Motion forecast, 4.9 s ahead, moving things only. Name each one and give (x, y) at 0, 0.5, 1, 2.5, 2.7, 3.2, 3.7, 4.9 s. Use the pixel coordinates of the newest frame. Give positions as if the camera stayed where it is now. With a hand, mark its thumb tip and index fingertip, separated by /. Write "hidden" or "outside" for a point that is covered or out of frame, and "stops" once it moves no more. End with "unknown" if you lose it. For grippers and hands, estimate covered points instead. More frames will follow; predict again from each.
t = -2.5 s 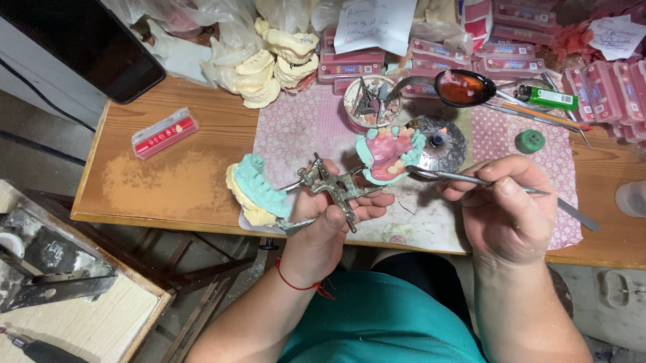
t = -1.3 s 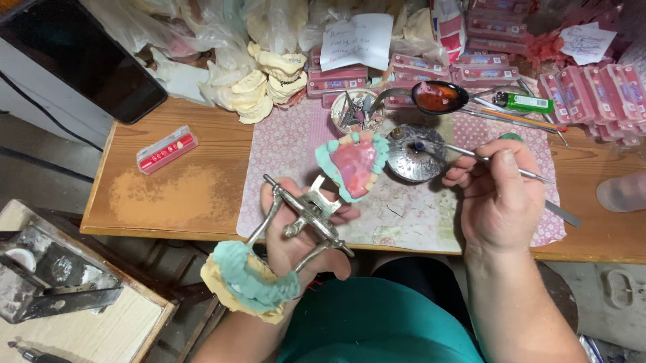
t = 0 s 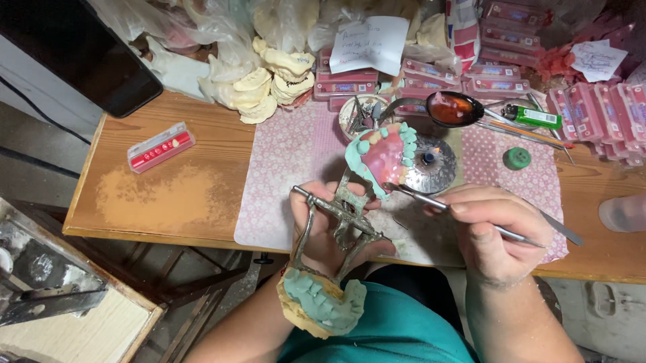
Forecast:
metal wax spatula: (467, 216) (461, 218) (456, 221) (460, 215) (465, 218) (467, 218) (506, 183) (507, 176)
right hand: (477, 225)/(456, 214) (467, 234)/(446, 214) (467, 239)/(444, 219) (473, 227)/(450, 211) (475, 231)/(454, 213) (479, 232)/(456, 214) (529, 178)/(501, 177) (518, 163)/(499, 167)

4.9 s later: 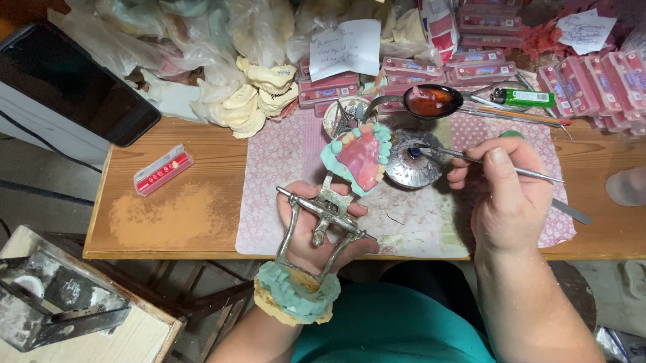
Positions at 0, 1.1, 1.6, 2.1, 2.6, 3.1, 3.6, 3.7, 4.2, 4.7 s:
metal articulator with dental casts: (329, 211) (333, 214) (336, 215) (340, 214) (341, 215) (337, 214) (333, 214) (333, 212) (327, 210) (320, 206)
metal wax spatula: (485, 163) (449, 207) (442, 199) (448, 204) (447, 205) (455, 212) (442, 206) (443, 210) (452, 212) (451, 208)
left hand: (370, 248)/(316, 200) (373, 261)/(317, 202) (375, 259)/(320, 199) (380, 262)/(324, 201) (382, 255)/(326, 203) (376, 260)/(323, 202) (370, 262)/(319, 202) (373, 261)/(321, 202) (366, 257)/(319, 197) (359, 253)/(313, 192)
right hand: (493, 149)/(477, 155) (457, 219)/(433, 204) (450, 209)/(428, 195) (456, 214)/(431, 201) (456, 216)/(431, 202) (460, 224)/(435, 208) (448, 223)/(429, 202) (451, 226)/(429, 205) (459, 224)/(437, 210) (455, 216)/(438, 206)

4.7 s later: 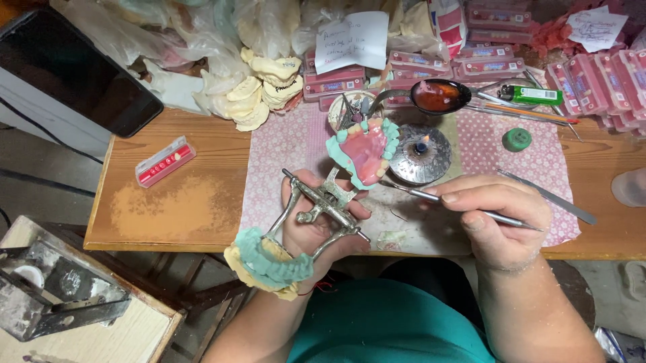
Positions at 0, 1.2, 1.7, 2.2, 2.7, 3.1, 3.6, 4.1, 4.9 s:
metal articulator with dental casts: (327, 202) (344, 221) (353, 218) stops
metal wax spatula: (460, 206) (524, 125) (470, 178) (480, 179) (520, 151) (514, 128) (490, 169) (464, 181) (511, 149)
left hand: (366, 250)/(319, 188) (381, 267)/(328, 205) (393, 260)/(342, 206) (393, 260)/(342, 204) (392, 257)/(342, 207) (388, 256)/(332, 204) (390, 256)/(339, 207) stops
right hand: (465, 215)/(447, 203) (553, 115)/(525, 119) (487, 180)/(469, 173) (499, 175)/(477, 172) (537, 146)/(510, 140) (526, 116)/(504, 118) (513, 170)/(488, 160) (478, 188)/(459, 177) (529, 145)/(504, 141)

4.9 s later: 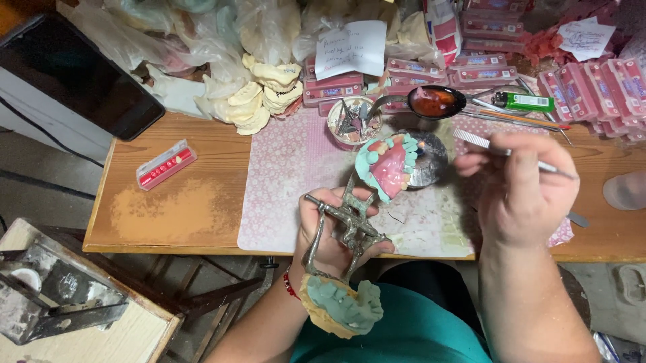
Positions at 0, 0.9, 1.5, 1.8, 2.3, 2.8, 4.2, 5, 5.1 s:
metal wax spatula: (506, 152) (508, 160) (465, 186) (472, 200) (480, 190) (508, 136) (480, 188) (477, 206) (477, 209)
right hand: (523, 148)/(498, 144) (535, 160)/(510, 156) (481, 194)/(460, 182) (487, 205)/(461, 197) (497, 196)/(473, 187) (525, 126)/(502, 128) (496, 192)/(474, 185) (491, 213)/(469, 204) (492, 218)/(467, 207)

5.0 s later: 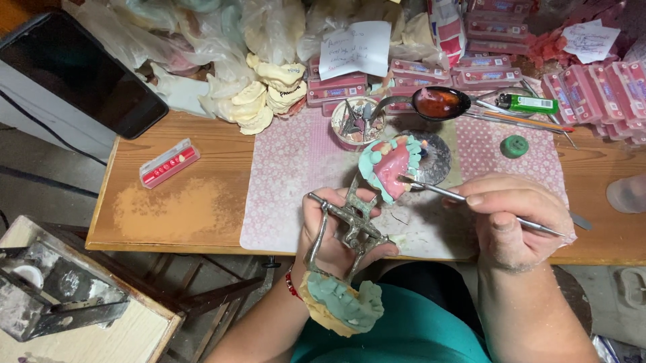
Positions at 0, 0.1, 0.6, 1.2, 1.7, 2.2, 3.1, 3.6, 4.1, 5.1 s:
metal wax spatula: (482, 208) (483, 211) (481, 210) (460, 218) (507, 138) (492, 173) (466, 200) (456, 196) (469, 205) (456, 190)
left hand: (391, 255)/(344, 208) (390, 258)/(340, 207) (387, 261)/(338, 206) (382, 261)/(333, 205) (384, 259)/(332, 203) (387, 258)/(337, 205) (388, 262)/(339, 207) (383, 258)/(336, 205) stops
right hand: (496, 215)/(474, 205) (497, 220)/(472, 208) (500, 221)/(477, 211) (476, 237)/(447, 215) (519, 127)/(497, 125) (521, 180)/(496, 166) (485, 210)/(456, 198) (473, 204)/(449, 191) (486, 211)/(460, 200) (468, 199)/(453, 187)

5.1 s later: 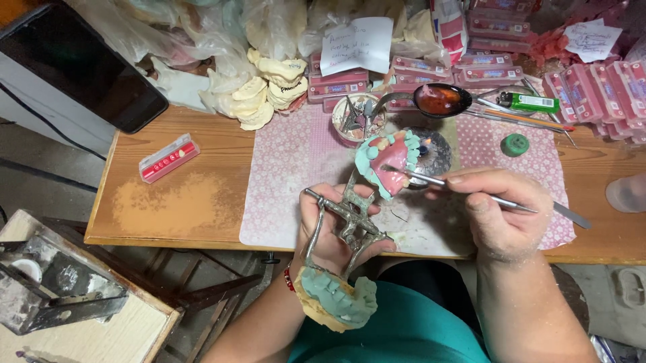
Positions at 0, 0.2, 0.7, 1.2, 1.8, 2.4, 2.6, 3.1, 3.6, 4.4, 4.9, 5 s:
metal articulator with dental casts: (351, 214) (351, 214) (337, 200) stops
metal wax spatula: (459, 189) (460, 188) (516, 129) (527, 143) (464, 186) (471, 184) (471, 183) (469, 185) (486, 180) (514, 132) (487, 169) (481, 170)
left hand: (384, 254)/(337, 200) (384, 256)/(338, 200) (370, 238)/(320, 161) (345, 211)/(337, 164) (349, 213)/(336, 162) (356, 221)/(335, 166) (356, 224)/(332, 165) (358, 224)/(333, 166) (358, 223)/(331, 167) (362, 225)/(319, 169) (362, 226)/(326, 168) (362, 227)/(324, 167)
right hand: (472, 197)/(456, 185) (471, 195)/(454, 184) (532, 121)/(514, 122) (554, 136)/(529, 139) (484, 185)/(465, 181) (494, 178)/(472, 179) (494, 176)/(471, 179) (490, 181)/(472, 179) (510, 177)/(490, 177) (536, 121)/(509, 123) (515, 163)/(493, 165) (509, 166)/(489, 166)

